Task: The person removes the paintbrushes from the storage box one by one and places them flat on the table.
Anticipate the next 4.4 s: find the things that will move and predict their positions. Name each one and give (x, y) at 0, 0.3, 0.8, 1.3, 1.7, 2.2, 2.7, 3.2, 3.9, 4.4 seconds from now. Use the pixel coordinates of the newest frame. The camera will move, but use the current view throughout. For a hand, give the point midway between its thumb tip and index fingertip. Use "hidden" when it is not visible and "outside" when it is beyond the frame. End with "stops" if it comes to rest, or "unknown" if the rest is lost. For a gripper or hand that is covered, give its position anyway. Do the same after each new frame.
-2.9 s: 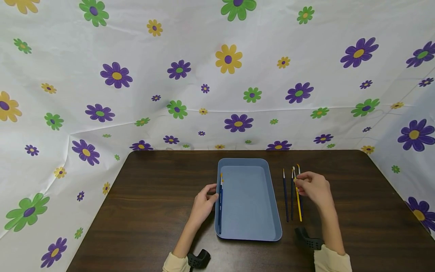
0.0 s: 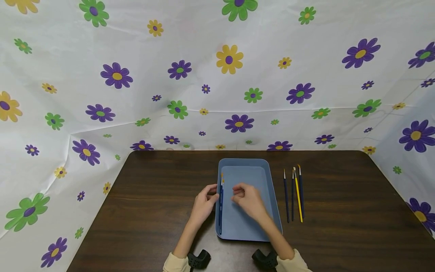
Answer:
thick navy paintbrush with tan bristles: (221, 203) (221, 203) (221, 203) (221, 203) (221, 203) (220, 203) (220, 204) (220, 204) (224, 200) (235, 190)
right hand: (235, 195) (232, 198) (227, 201) (225, 204) (225, 203) (224, 204) (223, 205) (222, 206) (227, 200) (238, 191)

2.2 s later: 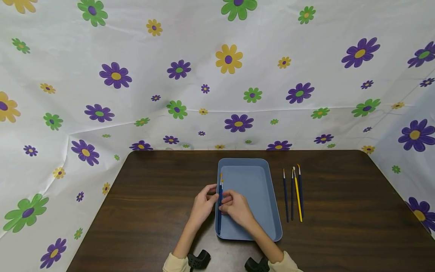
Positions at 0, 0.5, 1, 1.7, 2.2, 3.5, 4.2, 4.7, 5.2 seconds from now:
thick navy paintbrush with tan bristles: (220, 202) (219, 204) (220, 203) (224, 200) (235, 190) (269, 176) (287, 178) (301, 182) (304, 186)
right hand: (224, 204) (222, 204) (222, 206) (227, 200) (238, 191) (274, 175) (293, 179) (307, 183) (311, 185)

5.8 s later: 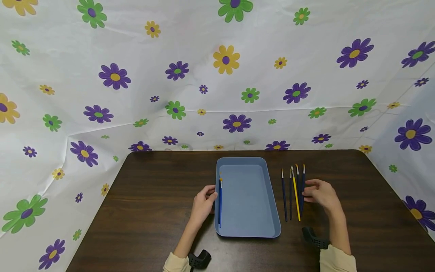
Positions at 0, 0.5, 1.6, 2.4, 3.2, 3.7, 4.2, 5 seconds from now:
right hand: (311, 187) (311, 188) (312, 188) (307, 180) (280, 177) (265, 179) (252, 185) (238, 192)

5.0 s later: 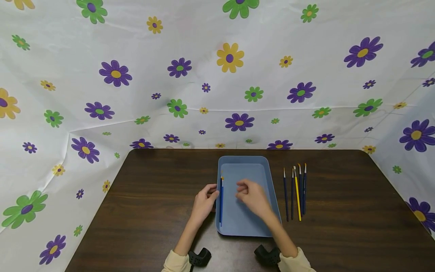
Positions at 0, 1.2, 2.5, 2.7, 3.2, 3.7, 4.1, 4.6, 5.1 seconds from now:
thin navy paintbrush with white tip: (220, 199) (220, 199) (220, 199) (220, 199) (221, 197) (222, 197) (223, 196) (224, 193) (229, 190)
right hand: (239, 191) (226, 199) (223, 201) (223, 202) (224, 202) (225, 201) (226, 200) (227, 197) (231, 193)

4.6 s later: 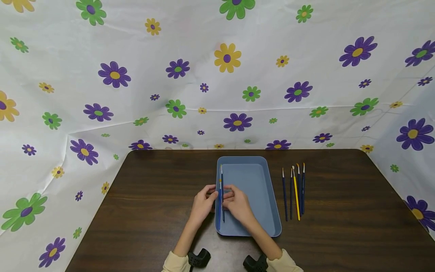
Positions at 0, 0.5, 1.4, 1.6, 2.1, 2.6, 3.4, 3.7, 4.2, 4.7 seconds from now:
thin navy paintbrush with white tip: (223, 193) (228, 190) (246, 179) (250, 177) (257, 174) (263, 173) (280, 170) (287, 171) (300, 173) (308, 178)
right hand: (226, 197) (230, 192) (249, 182) (252, 181) (259, 178) (265, 177) (281, 175) (289, 174) (302, 177) (310, 184)

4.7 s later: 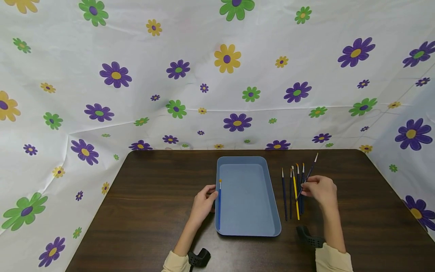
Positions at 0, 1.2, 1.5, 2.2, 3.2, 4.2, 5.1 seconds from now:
thin navy paintbrush with white tip: (307, 178) (309, 190) stops
right hand: (310, 184) (316, 195) (317, 194) (319, 191) (301, 170) (274, 171) (250, 182)

